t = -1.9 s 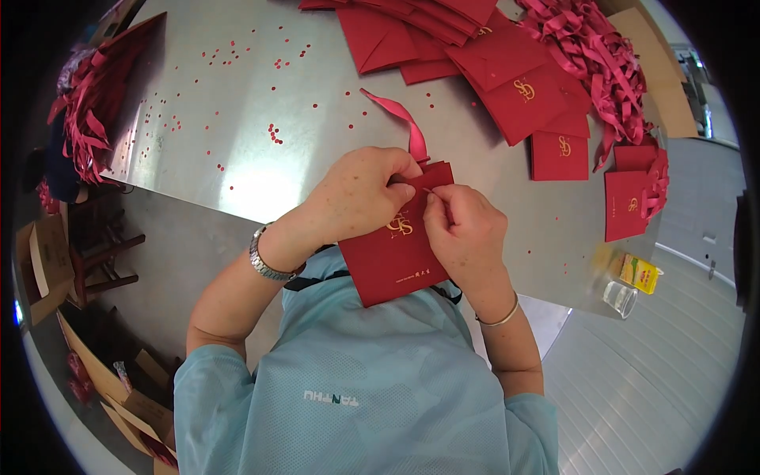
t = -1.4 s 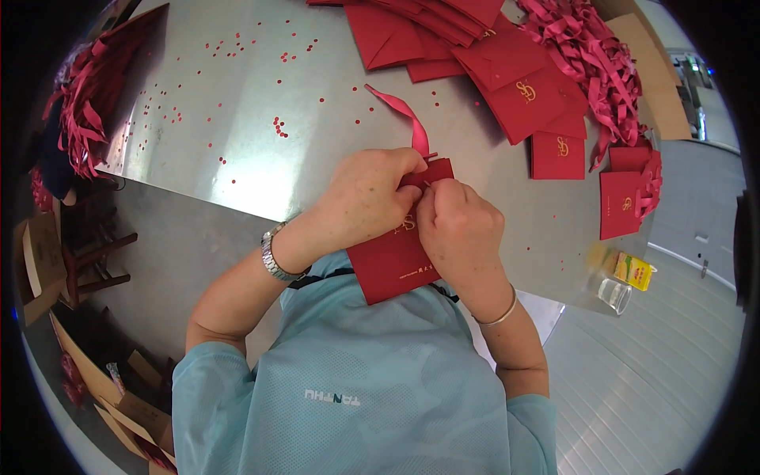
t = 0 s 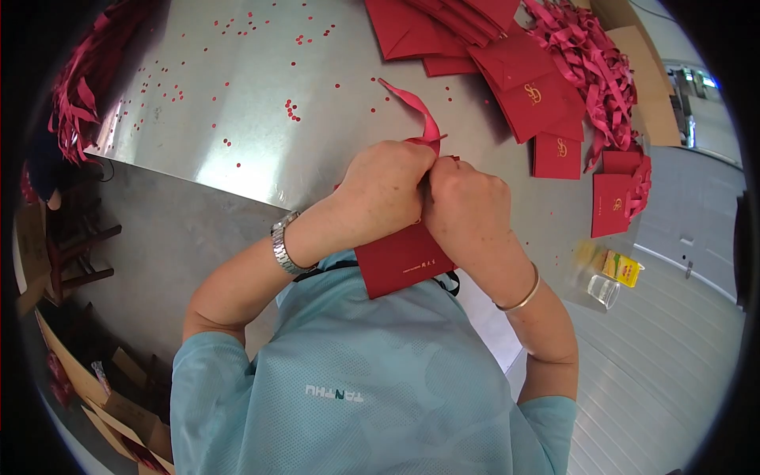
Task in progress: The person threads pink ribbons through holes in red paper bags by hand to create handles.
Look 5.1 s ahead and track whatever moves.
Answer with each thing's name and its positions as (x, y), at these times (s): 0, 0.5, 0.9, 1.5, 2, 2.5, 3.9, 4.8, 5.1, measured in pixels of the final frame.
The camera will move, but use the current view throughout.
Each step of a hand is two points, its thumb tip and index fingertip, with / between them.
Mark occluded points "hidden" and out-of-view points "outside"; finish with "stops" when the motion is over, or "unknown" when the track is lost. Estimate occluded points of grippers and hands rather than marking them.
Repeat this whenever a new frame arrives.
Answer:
red paper bag: (401, 237) (398, 233) (396, 231) (409, 224) (408, 219) (407, 217) (389, 235) (381, 236) (387, 227)
pink ribbon: (437, 182) (432, 184) (436, 210) (446, 213) (422, 213) (439, 223) (432, 193) (434, 193) (435, 182)
pink ribbon: (422, 112) (411, 111) (420, 123) (438, 123) (430, 117) (432, 117) (422, 123) (422, 121) (416, 114)
left hand: (415, 180)/(424, 171) (420, 176)/(425, 171) (361, 133)/(366, 126) (353, 190)/(369, 169) (350, 182)/(351, 164) (352, 182)/(359, 164) (346, 202)/(349, 195) (349, 204)/(356, 196) (347, 196)/(354, 188)
right hand: (437, 183)/(448, 186) (432, 190)/(440, 188) (429, 209)/(444, 186) (454, 222)/(465, 189) (439, 288)/(442, 264) (459, 301)/(462, 289) (386, 222)/(388, 212) (376, 208)/(377, 206) (380, 203)/(383, 198)

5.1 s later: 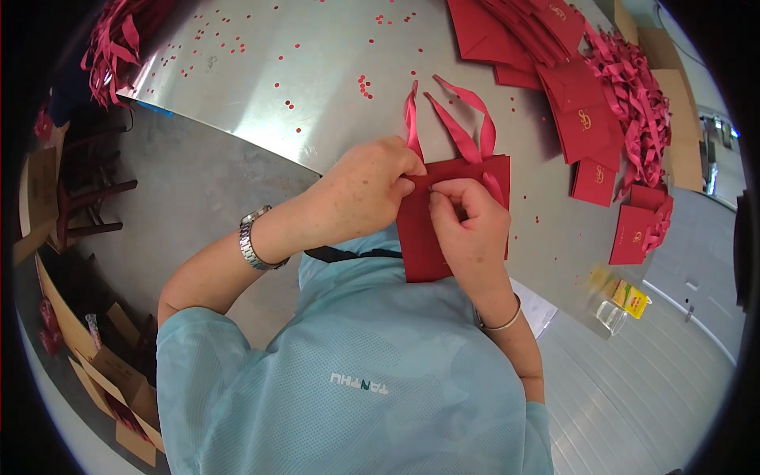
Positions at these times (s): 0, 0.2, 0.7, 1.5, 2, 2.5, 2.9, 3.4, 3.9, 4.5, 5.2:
red paper bag: (437, 220) (438, 223) (443, 224) (435, 227) (441, 232) (447, 235) (465, 208) (460, 200) (455, 206) (443, 233) (461, 205)
pink ribbon: (490, 184) (492, 187) (498, 197) (454, 140) (490, 188) (508, 209) (491, 231) (487, 225) (491, 228) (442, 222) (489, 197)
pink ribbon: (483, 116) (485, 118) (486, 115) (481, 111) (483, 115) (486, 121) (465, 106) (453, 104) (454, 103) (481, 122) (465, 100)
left hand: (402, 182)/(410, 176) (403, 184)/(414, 180) (405, 187)/(417, 186) (401, 185)/(408, 181) (408, 185)/(417, 182) (419, 183)/(421, 182) (398, 168)/(406, 167) (383, 167)/(385, 164) (385, 170)/(393, 170) (392, 153)/(399, 153) (380, 150)/(402, 148)
right hand: (434, 195)/(437, 191) (439, 201)/(442, 194) (438, 207)/(441, 199) (432, 188)/(436, 183) (427, 195)/(433, 182) (422, 204)/(439, 188) (401, 275)/(397, 263) (392, 264)/(392, 258) (392, 262)/(387, 247) (446, 204)/(454, 193) (476, 221)/(490, 196)

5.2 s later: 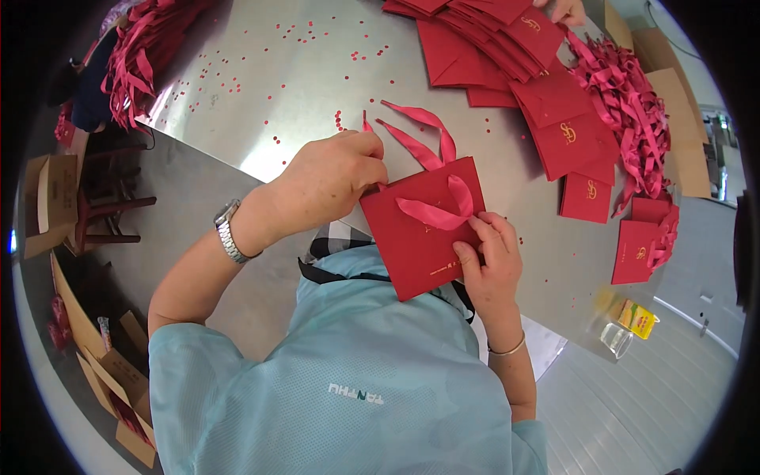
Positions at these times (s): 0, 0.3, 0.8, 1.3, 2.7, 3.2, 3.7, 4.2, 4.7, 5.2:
red paper bag: (425, 228) (423, 226) (422, 226) (428, 222) (642, 241) (642, 232) stops
pink ribbon: (442, 217) (424, 195) (424, 198) (427, 186) (668, 250) (663, 240) stops
red paper bag: (585, 197) (585, 197) (585, 197) (585, 197) (585, 197) (583, 193) (642, 229) (507, 227) (484, 224) (467, 214)
red paper bag: (566, 142) (566, 142) (566, 142) (566, 142) (566, 142) (562, 140) (558, 92) stops
pink ribbon: hidden hidden hidden hidden (624, 195) (624, 195) (619, 201) (611, 209) (601, 219) (562, 274)
left hand: (359, 179)/(378, 176) (345, 128)/(358, 124) (414, 136)/(419, 134) (372, 141)/(377, 113) (422, 197)/(430, 186) (512, 189)/(538, 178) (541, 128)/(558, 105) (489, 193)/(516, 164) (474, 189)/(494, 158) (428, 173)/(420, 161)
right hand: (457, 244)/(471, 219) (455, 245)/(468, 220) (454, 246)/(467, 222) (453, 246)/(467, 223) (636, 261)/(639, 263) (593, 199)/(604, 197) (631, 236)/(635, 220) (608, 199)/(608, 179) (552, 241)/(555, 236) (507, 223)/(512, 218)

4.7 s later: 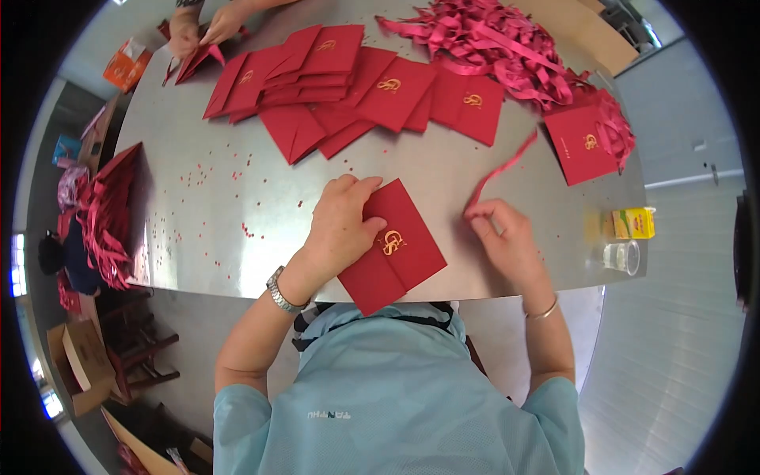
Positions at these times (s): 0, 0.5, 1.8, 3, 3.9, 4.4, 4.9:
red paper bag: (387, 247) (353, 252) (342, 289) (330, 307) (326, 306) (329, 305) (338, 295)
pink ribbon: (502, 169) (475, 249) (440, 248) (424, 237) (414, 243) (371, 279) (374, 264)
left hand: (375, 220)/(375, 185) (324, 232)/(316, 226) (349, 260)/(353, 250) (360, 269)/(363, 262) (341, 258)/(357, 250) (345, 258)/(352, 254) (291, 223)/(295, 210)
right hand: (475, 219)/(476, 213) (412, 232)/(414, 226) (374, 262)/(380, 260) (371, 254)/(382, 257) (360, 266)/(374, 268) (362, 260)/(370, 243) (376, 244)/(378, 234)

